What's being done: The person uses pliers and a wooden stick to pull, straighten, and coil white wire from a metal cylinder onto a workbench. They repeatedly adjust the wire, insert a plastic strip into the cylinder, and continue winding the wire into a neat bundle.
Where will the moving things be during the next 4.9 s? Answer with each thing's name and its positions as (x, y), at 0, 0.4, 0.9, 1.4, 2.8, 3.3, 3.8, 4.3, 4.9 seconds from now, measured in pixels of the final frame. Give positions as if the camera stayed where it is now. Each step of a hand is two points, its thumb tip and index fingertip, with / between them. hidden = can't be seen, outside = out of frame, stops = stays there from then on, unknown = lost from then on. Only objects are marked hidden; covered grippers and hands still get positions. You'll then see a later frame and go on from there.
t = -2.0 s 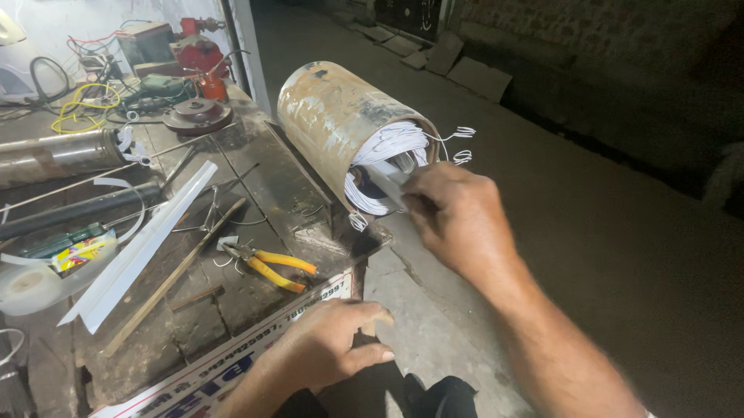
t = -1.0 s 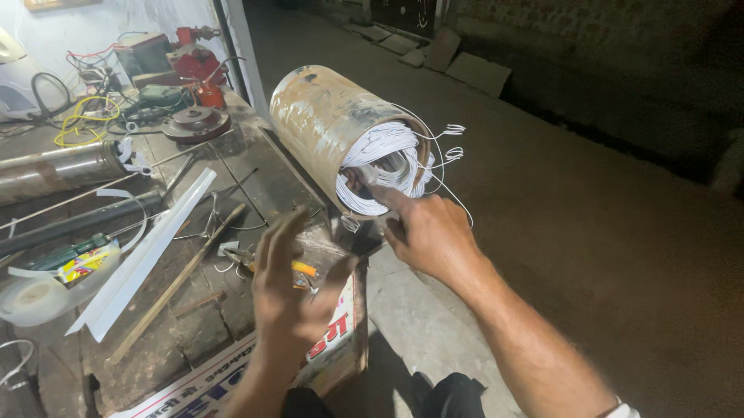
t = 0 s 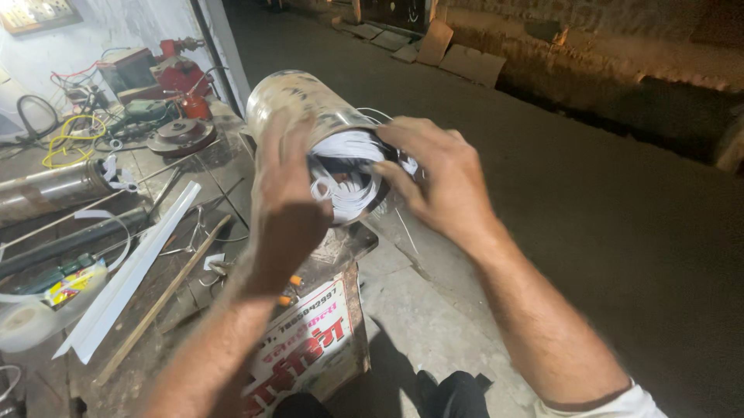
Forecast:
rusty metal cylinder with white windings: (320, 134) (326, 145) (327, 144) (328, 149) (273, 141) (276, 141) (277, 144) (275, 142) (280, 147)
bundle of white wire coils: (407, 183) (407, 183) (407, 183) (407, 183) (368, 203) (372, 206) stops
left hand: (313, 182)/(309, 112) (333, 165)/(362, 113) (313, 241)/(281, 169) (372, 211)/(284, 154) (214, 188)/(212, 143) (222, 189)/(217, 139) (223, 190)/(218, 143) (219, 188)/(209, 141) (234, 277)/(225, 261)
right hand: (379, 171)/(383, 134) (422, 214)/(424, 209) (463, 194)/(461, 193) (435, 196)/(434, 187) (416, 136)/(394, 149) (422, 148)/(404, 160) (421, 155)/(399, 175) (415, 142)/(403, 160) (430, 177)/(424, 179)

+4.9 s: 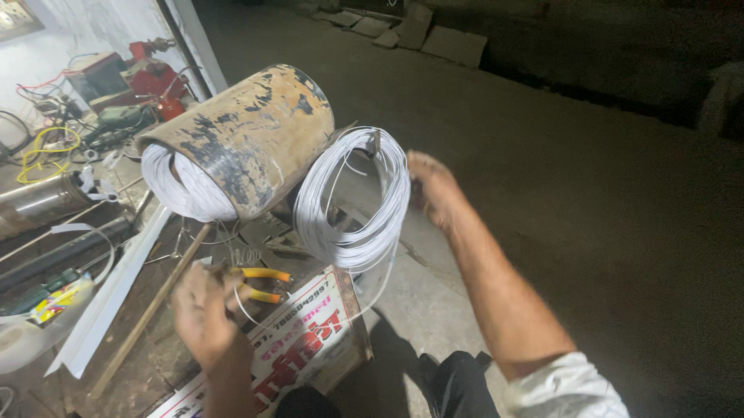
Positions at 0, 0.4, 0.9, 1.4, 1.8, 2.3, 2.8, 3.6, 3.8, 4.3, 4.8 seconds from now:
single coil of white wire: hidden hidden (364, 195) (366, 184) (354, 174) (362, 265) (346, 352) (385, 373) (357, 349) (304, 378) (389, 396)
left hand: (213, 281)/(204, 266) (236, 323)/(231, 325) (255, 350)/(229, 358) (296, 361)/(277, 369) (319, 365)/(297, 369) (335, 219)/(335, 162) (337, 302)/(348, 285) outside/(383, 383) outside outside/(230, 410) (377, 401)/(378, 396)
right hand: (407, 158)/(401, 161) (395, 213)/(389, 213) (417, 200)/(406, 196) (431, 175)/(421, 165) (414, 154)/(406, 119) (408, 236)/(422, 164) (469, 225)/(489, 193) (335, 266)/(372, 267) (340, 249)/(379, 256) (385, 349)/(367, 324) (215, 211)/(205, 114)

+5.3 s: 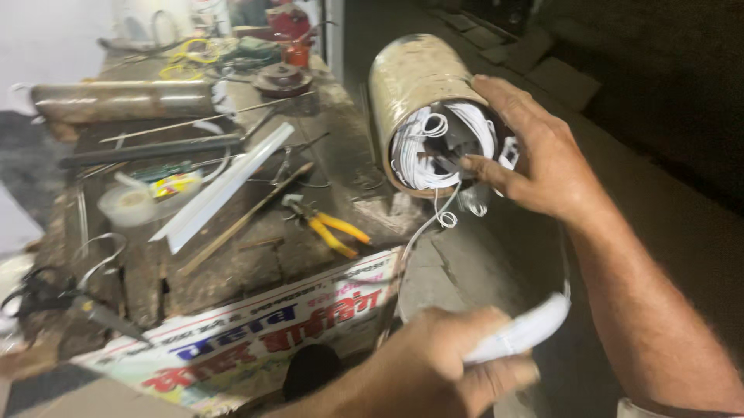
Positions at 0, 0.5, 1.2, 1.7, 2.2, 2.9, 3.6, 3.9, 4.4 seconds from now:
single coil of white wire: (511, 337) (477, 280) (433, 269) (398, 295) (441, 303) (486, 304) (461, 313) (460, 328) (461, 330)
left hand: (510, 372)/(503, 355) (407, 242)/(425, 258) (360, 274)/(373, 264) (360, 247)/(369, 246) (351, 291)/(361, 288) (453, 267)/(450, 253) (409, 256)/(427, 243) (441, 272)/(445, 255) (463, 290)/(464, 269)
right hand: (472, 164)/(479, 89) (527, 262)/(528, 225) (533, 190)/(534, 189) (564, 240)/(565, 243) (562, 343)/(559, 278) (508, 253)/(510, 232) (481, 275)/(486, 256) (460, 292)/(461, 254) (488, 292)/(489, 276)

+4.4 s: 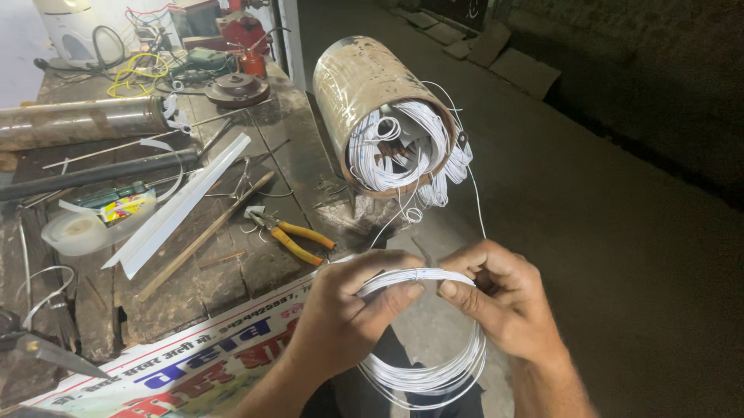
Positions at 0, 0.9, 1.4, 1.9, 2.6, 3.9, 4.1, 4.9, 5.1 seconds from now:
single coil of white wire: (418, 331) (415, 328) (418, 333) (415, 334) (413, 333) (405, 326) (404, 330) (402, 300) (409, 301)
left hand: (415, 291)/(416, 270) (401, 300)/(412, 277) (412, 300)/(420, 273) (419, 307)/(423, 283) (419, 307)/(424, 281) (413, 313)/(410, 302) (405, 304)/(405, 305) (389, 272)/(373, 245) (379, 268)/(378, 243)
right hand: (443, 289)/(443, 274) (424, 283)/(431, 269) (431, 279)/(430, 266) (445, 282)/(441, 280) (428, 287)/(443, 278) (416, 297)/(421, 281) (415, 301)/(424, 285) (437, 265)/(431, 243) (462, 246)/(456, 226)

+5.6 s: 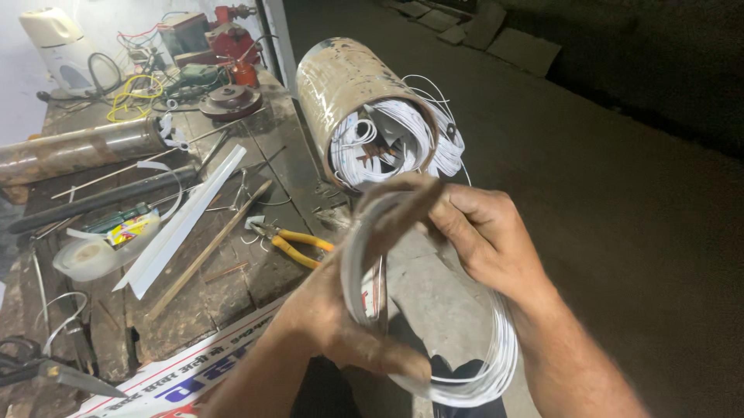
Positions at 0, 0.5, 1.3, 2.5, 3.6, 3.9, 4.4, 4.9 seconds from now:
single coil of white wire: (430, 297) (395, 282) (415, 281) (370, 293) (393, 254) (382, 245) (417, 280) (460, 266)
left hand: (415, 374)/(421, 197) (404, 349)/(384, 175) (461, 358)/(450, 215) (320, 253)/(354, 203) (403, 251)/(389, 164) (391, 208)/(372, 160) (356, 182)/(397, 167) (380, 184)/(406, 195)
right hand: (441, 219)/(428, 203) (457, 409)/(442, 327) (438, 367)/(487, 232) (426, 192)/(409, 164) (431, 354)/(449, 243) (422, 330)/(442, 247) (406, 260)/(438, 222) (454, 206)/(461, 202)

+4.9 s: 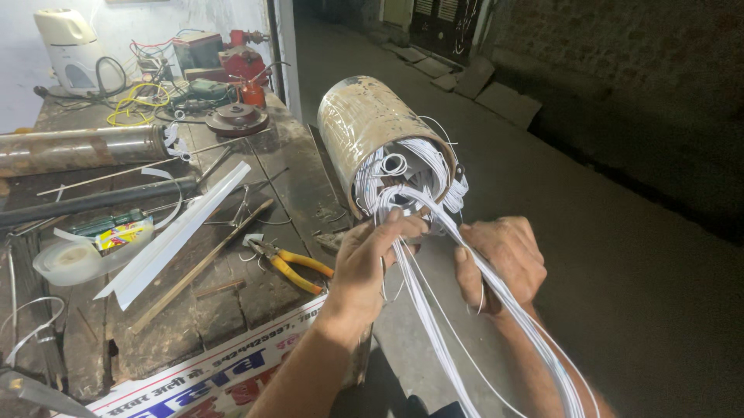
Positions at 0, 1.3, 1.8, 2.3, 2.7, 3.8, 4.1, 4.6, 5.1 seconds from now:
single coil of white wire: (465, 302) (424, 298) (410, 289) (438, 281) (437, 274) (393, 266) (397, 269) (391, 271) (389, 269)
left hand: (391, 216)/(414, 228) (343, 226)/(356, 244) (352, 223)/(356, 190) (358, 220)/(360, 188) (350, 222)/(360, 185) (337, 231)/(351, 190) (331, 231)/(340, 199) (328, 226)/(358, 189) (341, 222)/(351, 194)
right hand: (464, 245)/(470, 240) (413, 220)/(423, 211) (418, 223)/(417, 204) (416, 217)/(410, 191) (430, 207)/(413, 176) (415, 216)/(402, 176) (415, 218)/(402, 180) (419, 210)/(409, 181) (420, 210)/(409, 180)

